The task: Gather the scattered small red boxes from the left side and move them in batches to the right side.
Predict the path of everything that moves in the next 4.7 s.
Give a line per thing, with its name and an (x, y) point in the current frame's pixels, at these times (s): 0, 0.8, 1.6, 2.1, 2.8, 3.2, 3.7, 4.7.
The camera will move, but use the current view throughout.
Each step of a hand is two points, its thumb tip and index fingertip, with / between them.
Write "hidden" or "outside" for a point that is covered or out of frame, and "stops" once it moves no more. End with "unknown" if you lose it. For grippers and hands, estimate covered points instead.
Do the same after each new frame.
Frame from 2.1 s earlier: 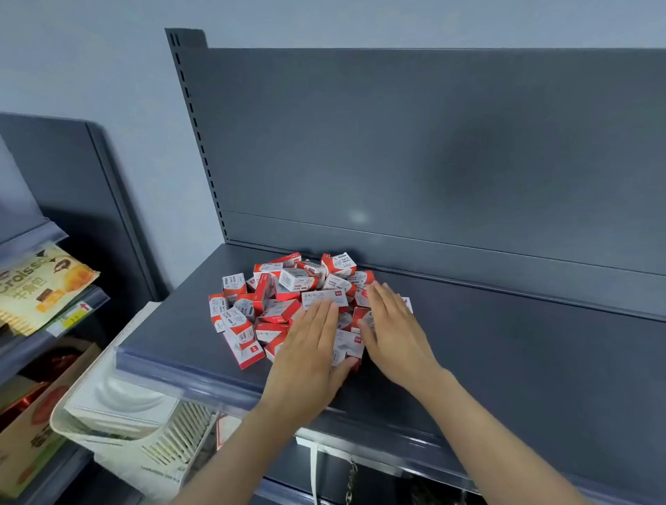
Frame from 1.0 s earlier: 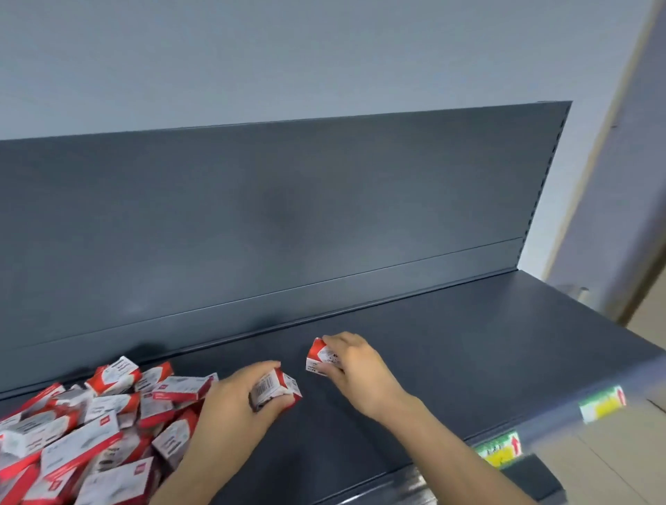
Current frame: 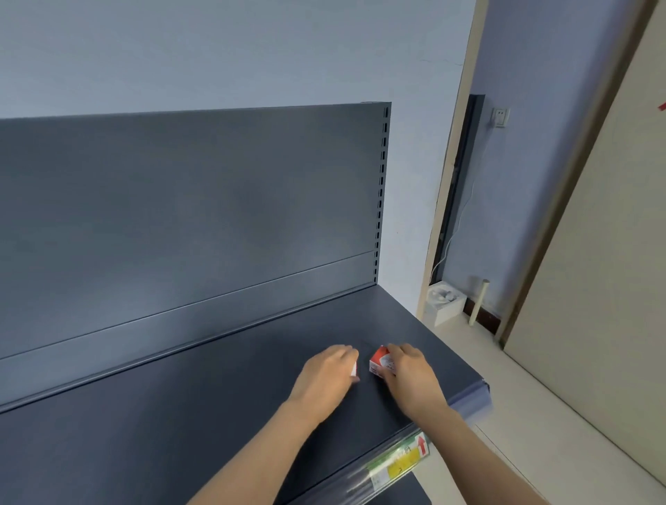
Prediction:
red and white paper clip box: hidden hidden hidden outside outside (252, 387) (320, 343) (290, 369)
red and white paper clip box: hidden outside outside outside (25, 486) (308, 366) (355, 330) hidden
left hand: (357, 369)/(356, 346) (31, 456)/(35, 460) outside outside outside (277, 394)/(256, 346) (327, 351)/(312, 335) (61, 417)/outside
right hand: (378, 360)/(385, 340) (95, 425)/(141, 364) outside outside outside/(24, 434) (297, 374)/(306, 335) (350, 337)/(356, 322) (137, 391)/(159, 335)

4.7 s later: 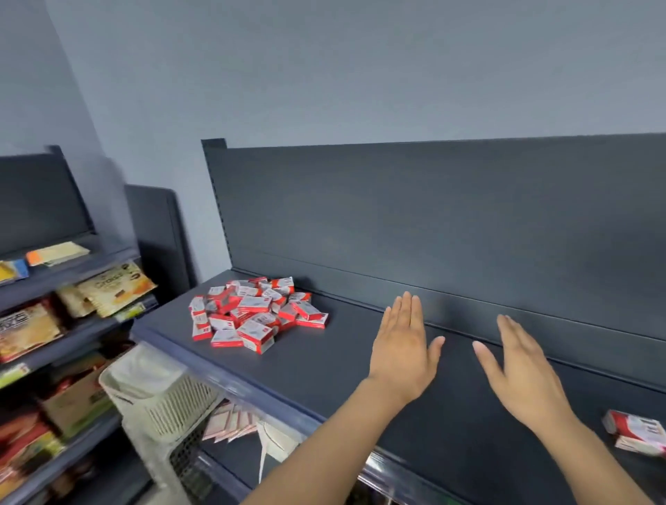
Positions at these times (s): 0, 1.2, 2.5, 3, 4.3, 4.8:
red and white paper clip box: hidden hidden (243, 257) (473, 328) hidden hidden
red and white paper clip box: hidden hidden (259, 283) (517, 378) outside outside
left hand: (446, 328)/(412, 292) (181, 307)/(187, 280) (249, 251)/(248, 251) (485, 329)/(486, 325) (562, 343)/(515, 317) (330, 315)/(315, 279)
right hand: (476, 345)/(499, 316) (209, 304)/(223, 281) (255, 285)/(266, 267) (509, 383)/(523, 363) (581, 375)/(621, 354) (335, 319)/(362, 292)

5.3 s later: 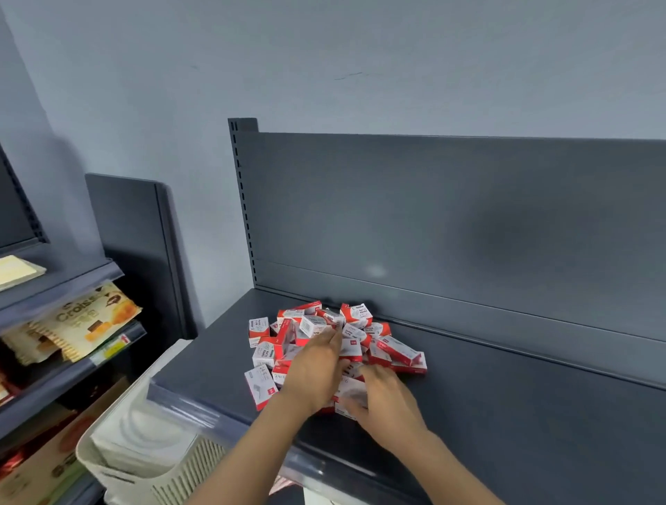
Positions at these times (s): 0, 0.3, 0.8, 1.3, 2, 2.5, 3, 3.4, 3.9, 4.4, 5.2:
flat red and white staple box: (347, 349) (349, 349) (452, 337) outside (663, 479) stops
flat red and white staple box: (352, 394) (348, 389) (463, 394) outside outside stops
red and white paper clip box: hidden hidden hidden hidden hidden hidden hidden hidden (395, 298) outside outside
red and white paper clip box: hidden hidden hidden hidden hidden hidden (354, 336) (349, 331) (421, 328) outside outside
left hand: (346, 354)/(343, 322) (348, 351)/(345, 332) (460, 344)/(442, 328) outside/(662, 428) outside/(633, 348) (474, 366)/(439, 319) (334, 324)/(313, 292) (334, 323)/(321, 324) (410, 302)/(393, 289) outside outside
right hand: (341, 392)/(353, 369) (335, 396)/(345, 366) (453, 400)/(469, 388) outside outside (486, 382)/(501, 336) (353, 342)/(363, 313) (343, 331)/(351, 323) (419, 325)/(426, 316) outside outside

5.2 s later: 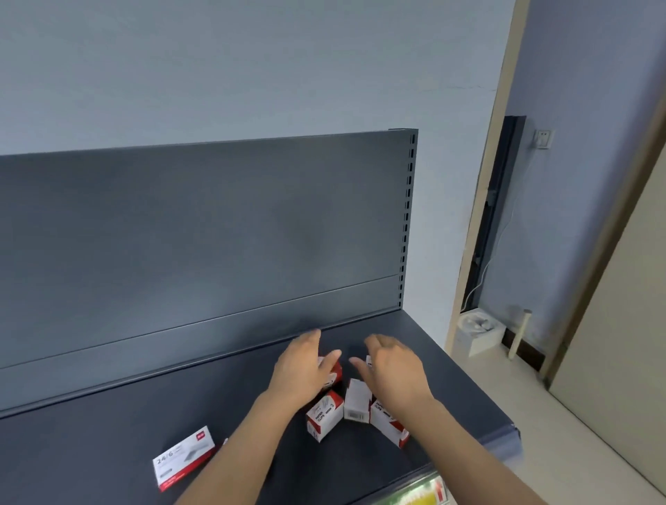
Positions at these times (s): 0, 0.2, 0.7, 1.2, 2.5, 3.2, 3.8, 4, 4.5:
flat red and white staple box: hidden hidden hidden hidden (152, 407) (200, 446) stops
flat red and white staple box: hidden hidden outside outside (155, 411) (201, 469) stops
left hand: (339, 349)/(318, 323) (302, 324)/(273, 287) (65, 406)/(14, 366) outside (151, 413)/(143, 388) (190, 416)/(174, 378) outside outside outside
right hand: (352, 364)/(369, 352) (317, 346)/(335, 324) (94, 397)/(158, 379) outside (175, 407)/(194, 390) (196, 423)/(224, 379) outside outside outside

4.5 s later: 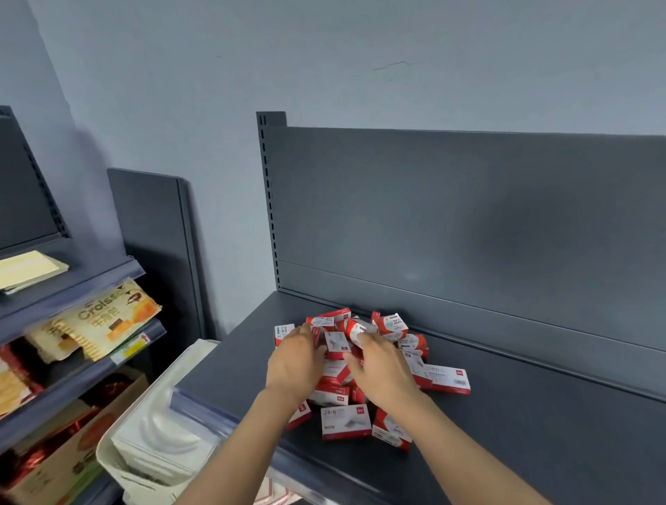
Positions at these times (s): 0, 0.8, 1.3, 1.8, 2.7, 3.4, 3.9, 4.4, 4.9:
flat red and white staple box: hidden (335, 317) (613, 374) outside outside stops
flat red and white staple box: (336, 343) (361, 327) outside outside hidden hidden hidden outside outside
flat red and white staple box: hidden hidden hidden hidden (346, 379) (333, 365) (343, 338) (610, 365) outside
flat red and white staple box: hidden hidden hidden hidden hidden hidden (376, 370) (638, 412) outside
left hand: (323, 340)/(314, 334) (339, 314)/(322, 330) (632, 378)/(619, 378) outside (489, 395)/(459, 358) (349, 378)/(340, 364) (358, 347)/(344, 333) (610, 378)/(583, 360) outside
right hand: (345, 346)/(354, 333) (360, 336)/(376, 346) outside outside (524, 408)/(527, 365) (366, 387)/(356, 378) (372, 367)/(365, 355) (643, 401)/(636, 389) outside

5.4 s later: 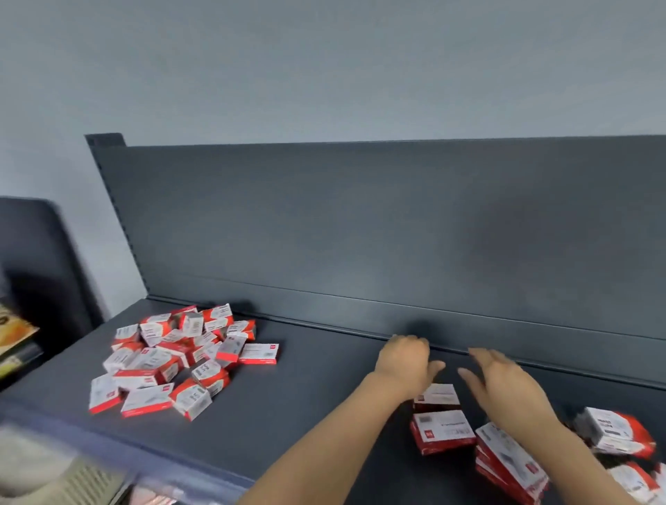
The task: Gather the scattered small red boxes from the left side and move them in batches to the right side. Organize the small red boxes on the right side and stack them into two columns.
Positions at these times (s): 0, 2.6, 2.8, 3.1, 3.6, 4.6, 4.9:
red and white paper clip box: hidden hidden (321, 368) (537, 417) (631, 385) hidden hidden
red and white paper clip box: hidden (276, 378) (371, 370) (614, 433) outside hidden hidden
right hand: (458, 364)/(465, 342) (282, 374)/(305, 365) (361, 371)/(387, 371) (603, 438)/(620, 416) outside (523, 351)/(541, 315) (376, 341)/(394, 303)

